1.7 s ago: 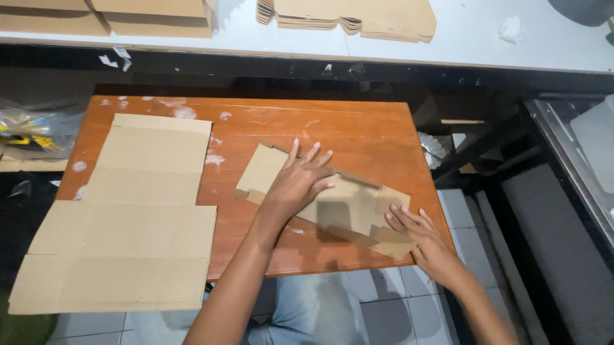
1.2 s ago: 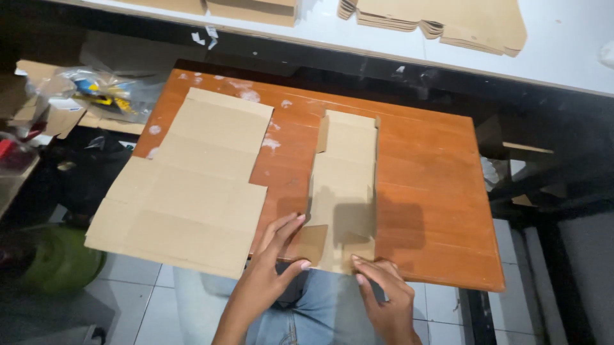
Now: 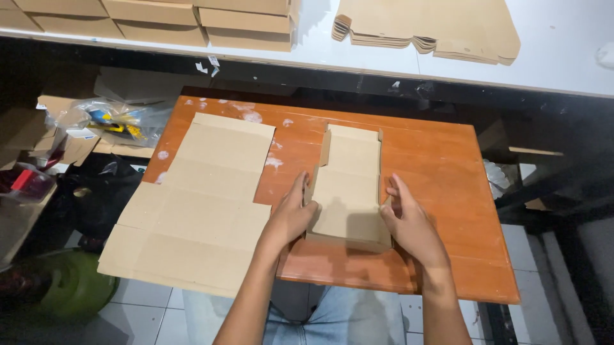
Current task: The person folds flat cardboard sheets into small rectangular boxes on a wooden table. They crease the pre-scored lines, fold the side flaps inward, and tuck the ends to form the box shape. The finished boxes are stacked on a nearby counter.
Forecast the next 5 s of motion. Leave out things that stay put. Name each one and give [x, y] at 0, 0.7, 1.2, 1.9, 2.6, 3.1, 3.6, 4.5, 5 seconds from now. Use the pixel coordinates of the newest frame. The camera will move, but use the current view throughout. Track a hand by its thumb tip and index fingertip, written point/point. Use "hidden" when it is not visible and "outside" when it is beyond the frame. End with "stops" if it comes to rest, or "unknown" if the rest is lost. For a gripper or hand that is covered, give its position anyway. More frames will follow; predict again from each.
brown cardboard box folded from a sheet: [349, 190] [361, 188] [364, 203] [358, 200] [355, 201] [361, 212] [363, 210] [363, 230] [354, 225]
left hand: [311, 207]/[303, 172] [332, 214]/[324, 178] [329, 184]/[327, 157] [319, 184]/[330, 157] [319, 183]/[330, 157] [318, 184]/[329, 165] [320, 181]/[335, 158] [309, 231]/[321, 209] [300, 238]/[317, 227]
right hand: [384, 210]/[393, 175] [391, 211]/[391, 194] [399, 205]/[413, 193] [339, 167]/[335, 163] [381, 210]/[374, 197] [413, 185]/[407, 161] [384, 238]/[393, 207] [403, 224]/[396, 204] [392, 227]/[392, 203]

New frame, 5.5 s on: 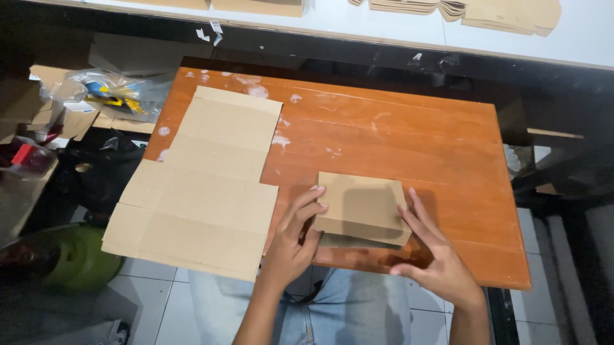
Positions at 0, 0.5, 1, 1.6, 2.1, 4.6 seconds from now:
left hand: [310, 224]/[327, 209] [304, 228]/[327, 220] [293, 235]/[314, 221] [307, 232]/[312, 221] [307, 237]/[302, 217] [199, 196]/[177, 176]
right hand: [390, 270]/[397, 204] [393, 235]/[395, 211] [391, 236]/[392, 212] [388, 237]/[393, 209] [395, 243]/[396, 215] unknown

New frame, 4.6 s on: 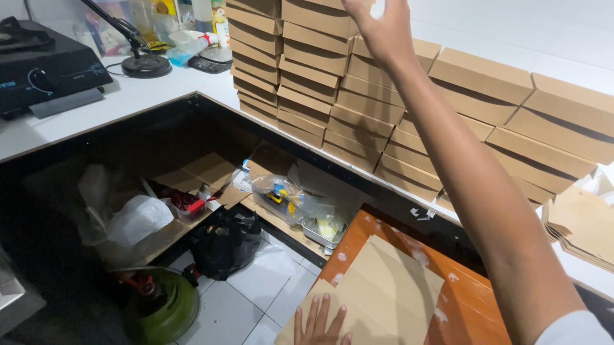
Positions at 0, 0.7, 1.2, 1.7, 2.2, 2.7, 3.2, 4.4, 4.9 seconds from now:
flat pre-scored cardboard sheet: [379, 302] [393, 333] outside outside outside outside outside outside outside
left hand: [350, 332]/[344, 305] outside outside outside outside outside outside outside outside

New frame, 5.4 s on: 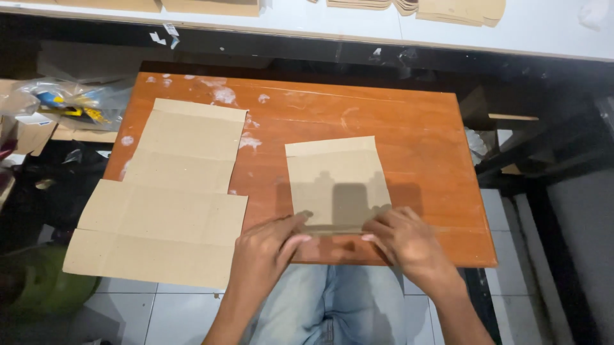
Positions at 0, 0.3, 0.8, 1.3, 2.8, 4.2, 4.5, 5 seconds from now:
flat pre-scored cardboard sheet: [339, 192] [337, 186] [339, 184] [340, 187] [345, 199] [340, 205] [345, 203] [341, 209]
left hand: [307, 233]/[306, 220] [306, 206]/[301, 181] [315, 209]/[316, 179] [319, 210]/[316, 179] [351, 298]/[350, 246] [312, 136]/[303, 125] [318, 136]/[311, 126] [311, 182]/[320, 167]
right hand: [364, 235]/[365, 233] [353, 202]/[346, 188] [340, 216]/[343, 183] [356, 205]/[376, 176] [345, 140]/[348, 111] [350, 133]/[345, 126] [359, 127]/[360, 112] [355, 175]/[356, 170]

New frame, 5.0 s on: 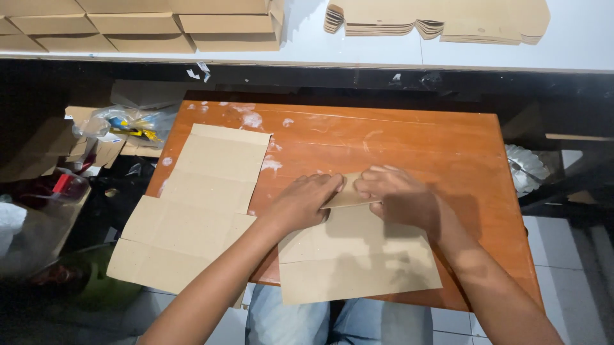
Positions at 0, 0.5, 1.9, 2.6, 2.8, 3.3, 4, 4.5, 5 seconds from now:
flat pre-scored cardboard sheet: [355, 240] [352, 236] [338, 234] [352, 217] [348, 216] [351, 215] [343, 213] [340, 210] [349, 212]
left hand: [325, 209]/[334, 195] [351, 209]/[346, 176] [322, 183]/[319, 166] [287, 280]/[283, 257] [290, 298]/[279, 261] [307, 297]/[332, 278] [321, 295]/[324, 290] [320, 292]/[321, 286] [330, 291]/[301, 244]
right hand: [373, 203]/[373, 199] [356, 215]/[358, 212] [379, 296]/[377, 250] [365, 306]/[378, 265] [347, 305]/[348, 265] [365, 302]/[372, 267] [361, 300]/[373, 267] [334, 308]/[328, 283] [342, 293]/[335, 288]

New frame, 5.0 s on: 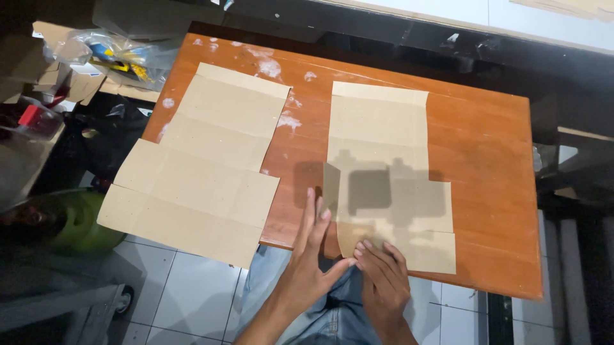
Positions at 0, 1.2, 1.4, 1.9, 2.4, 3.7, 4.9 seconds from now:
flat pre-scored cardboard sheet: [382, 180] [390, 180] [390, 180] [396, 181] [394, 182] [394, 204] [391, 205]
left hand: [353, 259]/[334, 209] [357, 236]/[363, 227] [351, 203]/[331, 169] [370, 193]/[364, 158] [384, 212]/[362, 168] [375, 185]/[358, 154] [378, 193]/[356, 155]
right hand: [362, 261]/[354, 256] [347, 176]/[339, 141] [342, 176]/[353, 126] [361, 163]/[354, 137] [361, 153]/[351, 126] [351, 148]/[342, 131] [351, 124]/[338, 115]

